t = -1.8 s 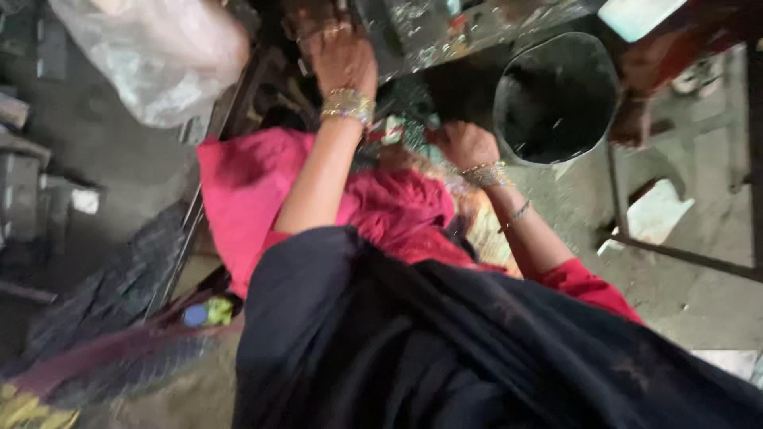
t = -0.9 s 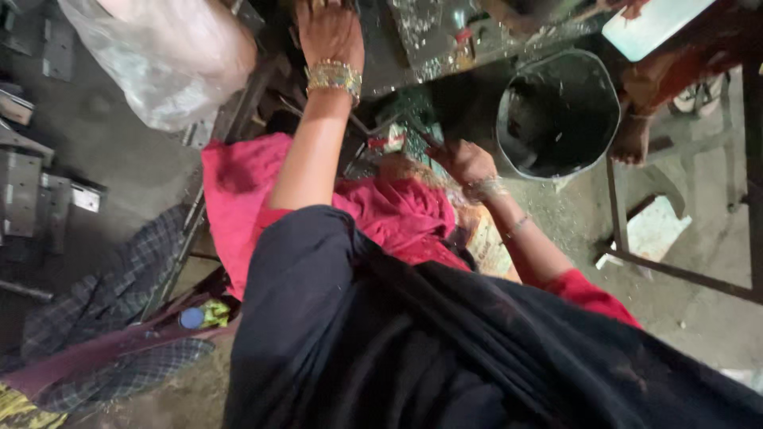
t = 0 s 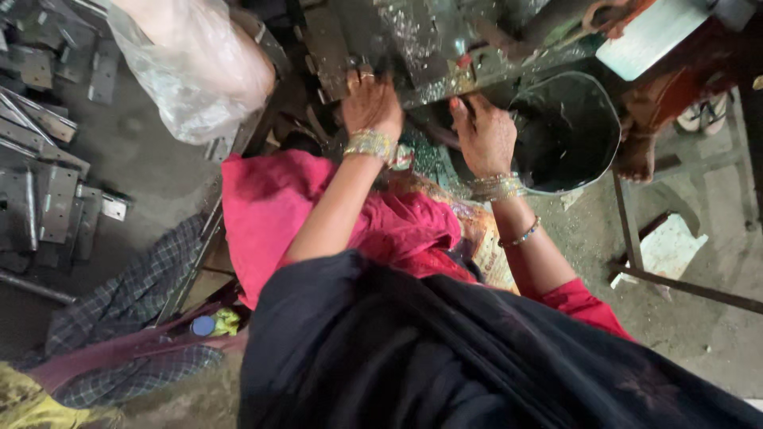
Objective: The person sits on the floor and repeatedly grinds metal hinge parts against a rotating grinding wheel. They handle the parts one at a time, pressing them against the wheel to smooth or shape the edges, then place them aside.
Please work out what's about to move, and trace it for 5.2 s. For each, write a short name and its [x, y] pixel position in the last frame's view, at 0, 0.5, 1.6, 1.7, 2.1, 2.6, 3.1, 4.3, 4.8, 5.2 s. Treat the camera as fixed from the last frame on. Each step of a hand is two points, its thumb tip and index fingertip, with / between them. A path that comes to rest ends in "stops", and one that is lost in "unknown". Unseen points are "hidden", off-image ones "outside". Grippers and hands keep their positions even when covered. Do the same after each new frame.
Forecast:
bent metal lever handle: [434, 129] [415, 122] [434, 146] [428, 158] [427, 150] [425, 114] [431, 107] [424, 112] [424, 119] [427, 128]
steel butt hinge: [372, 67] [371, 63] [368, 43] [365, 48] [357, 25] [335, 8] [180, 139] hidden hidden hidden
steel butt hinge: hidden hidden hidden hidden hidden hidden hidden [168, 154] [382, 68] [378, 62]
left hand: [387, 97]/[383, 76] [377, 90]/[371, 67] [379, 67]/[369, 53] [376, 66]/[368, 52] [363, 35]/[353, 24] [367, 48]/[361, 32] [211, 142]/[196, 134] [158, 167]/[133, 145] [381, 99]/[374, 95] [386, 95]/[379, 96]
right hand: [451, 100]/[460, 107] [437, 130]/[455, 127] [437, 160]/[454, 153] [433, 168]/[449, 167] [436, 170]/[452, 173] [450, 112]/[463, 110] [463, 86]/[473, 90] [452, 100]/[461, 98] [441, 122]/[457, 117] [438, 150]/[457, 139]

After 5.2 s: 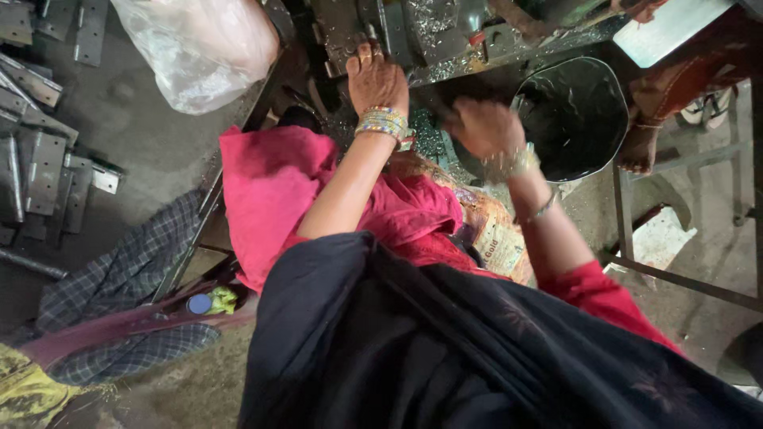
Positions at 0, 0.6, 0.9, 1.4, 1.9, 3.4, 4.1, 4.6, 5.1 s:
bent metal lever handle: [434, 107] [443, 136] [434, 113] [438, 125] [434, 132] [434, 106] [438, 133] [436, 125] [441, 127]
steel butt hinge: [386, 33] [384, 40] [383, 24] [381, 9] outside [386, 29] [383, 32] outside outside
left hand: [393, 70]/[386, 71] [393, 87]/[385, 75] [396, 62]/[387, 62] [393, 46]/[385, 46] [374, 7]/[368, 7] [394, 64]/[386, 57] [393, 59]/[385, 58] [384, 31]/[378, 31] [389, 43]/[383, 43]
right hand: [445, 132]/[464, 121] [442, 147]/[457, 145] [450, 140]/[469, 142] [445, 139]/[463, 145] [448, 146]/[465, 149] [446, 124]/[467, 119] [446, 148]/[462, 146] [444, 140]/[464, 143] [444, 142]/[465, 140]

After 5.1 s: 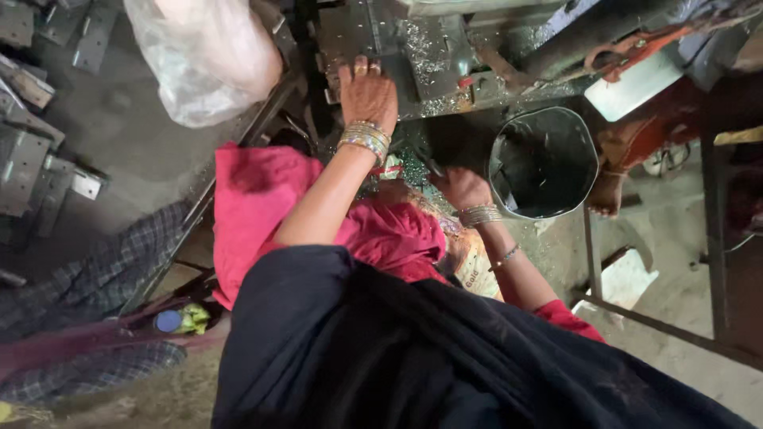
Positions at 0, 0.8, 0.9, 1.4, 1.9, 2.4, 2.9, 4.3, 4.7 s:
bent metal lever handle: [427, 162] [444, 122] [448, 123] [445, 125] [445, 124] [435, 123] [427, 124] [428, 170] [429, 171]
steel butt hinge: [374, 43] [104, 43] [107, 27] hidden hidden hidden hidden hidden hidden
steel butt hinge: hidden hidden hidden hidden hidden [187, 91] [130, 112] [377, 87] [374, 68]
steel butt hinge: hidden hidden hidden [102, 37] [117, 125] stops
shiny folded steel hinge: hidden hidden hidden [61, 104] [112, 160] stops
left hand: [383, 82]/[377, 81] [152, 23]/[118, 23] [150, 11]/[106, 10] [163, 72]/[155, 74] unknown
right hand: [429, 176]/[448, 175] [478, 111]/[484, 110] [479, 110]/[485, 109] [477, 109]/[488, 117] [475, 106]/[486, 115] [466, 107]/[476, 112] [459, 115]/[466, 118] [427, 183]/[445, 186] [426, 183]/[443, 188]

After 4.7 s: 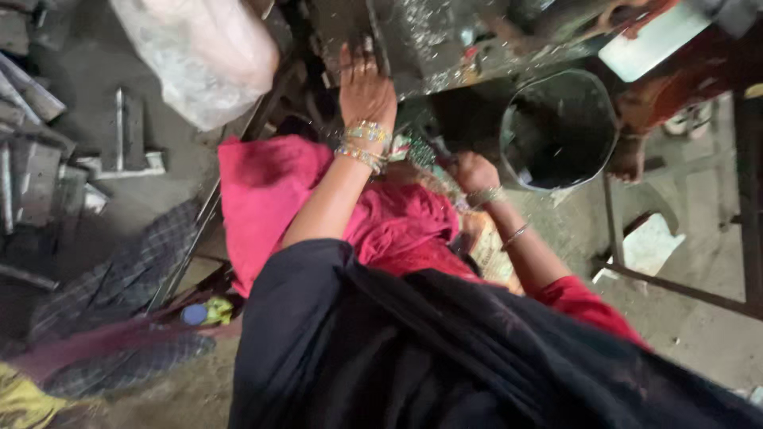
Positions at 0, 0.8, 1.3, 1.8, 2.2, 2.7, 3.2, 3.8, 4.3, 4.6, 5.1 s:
bent metal lever handle: [439, 148] [429, 143] [439, 116] [449, 114] [437, 110] [431, 138] [428, 125] [429, 125] [427, 120] [430, 140] [428, 116]
steel butt hinge: [374, 43] [369, 15] [392, 72] [407, 46] [387, 38] [382, 42] [378, 40] [379, 37] [379, 45] [382, 46] [375, 42]
left hand: [387, 69]/[376, 48] [369, 22]/[363, 15] [390, 119]/[388, 96] [414, 74]/[411, 57] [400, 88]/[389, 56] [383, 81]/[371, 58] [389, 68]/[377, 61] [390, 72]/[377, 53] [390, 85]/[376, 65] [393, 80]/[380, 70] [386, 75]/[372, 56]
right hand: [436, 161]/[454, 164] [438, 160]/[455, 163] [454, 78]/[467, 77] [477, 68]/[478, 83] [455, 80]/[467, 75] [437, 154]/[452, 156] [443, 142]/[460, 146] [445, 132]/[460, 138] [444, 129]/[457, 144] [444, 138]/[465, 152] [445, 130]/[464, 130]

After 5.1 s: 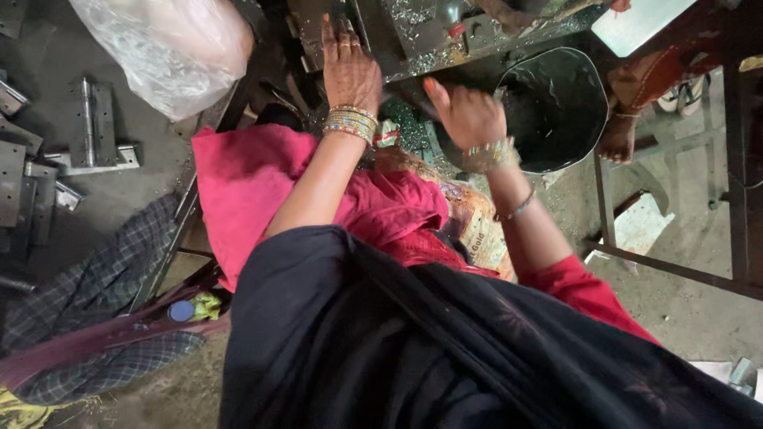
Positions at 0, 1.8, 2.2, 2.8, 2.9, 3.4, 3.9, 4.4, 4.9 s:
bent metal lever handle: [415, 99] [406, 89] [419, 116] [429, 84] [429, 80] [433, 82] [421, 86] [418, 89] [413, 95]
steel butt hinge: [358, 21] hidden hidden [311, 75] [229, 88] hidden hidden hidden hidden
steel butt hinge: [92, 123] [92, 123] [92, 123] [92, 123] [92, 123] [115, 91] [152, 143] [354, 25] [378, 47]
right hand: [433, 113]/[452, 112] [428, 96]/[440, 83] [432, 132]/[443, 141] [463, 61]/[477, 74] [469, 53]/[479, 66] [475, 54]/[481, 65] [456, 67]/[465, 80] [441, 80]/[457, 84] [424, 105]/[445, 97]

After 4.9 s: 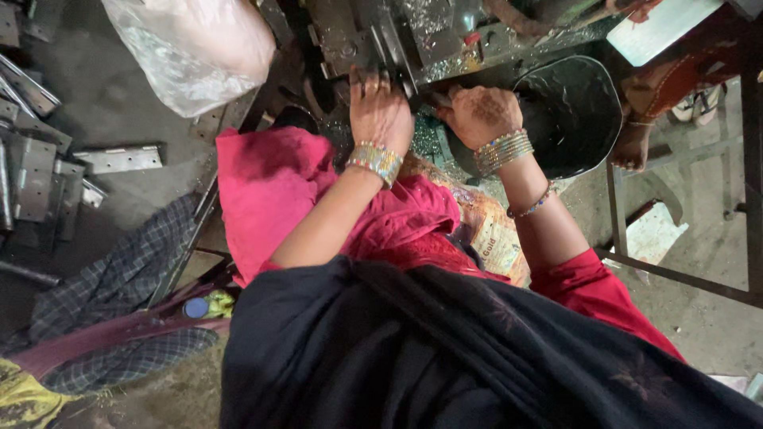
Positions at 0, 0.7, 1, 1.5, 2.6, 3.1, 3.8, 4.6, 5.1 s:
bent metal lever handle: [427, 102] [438, 136] [429, 111] [430, 117] [434, 132] [443, 114] [429, 102] [434, 127] [430, 128]
steel butt hinge: [393, 55] [382, 43] [379, 22] [384, 27] hidden [402, 70] [381, 35] [383, 50] [379, 37]
left hand: [399, 93]/[393, 86] [390, 67]/[381, 46] [392, 57]/[379, 54] [390, 69]/[379, 67] unknown
right hand: [438, 112]/[459, 104] [441, 149]/[460, 153] [441, 127]/[467, 133] [444, 133]/[469, 141] [440, 143]/[460, 146] [455, 75]/[470, 72] [448, 88]/[468, 92] [447, 131]/[463, 140] [444, 134]/[458, 138]

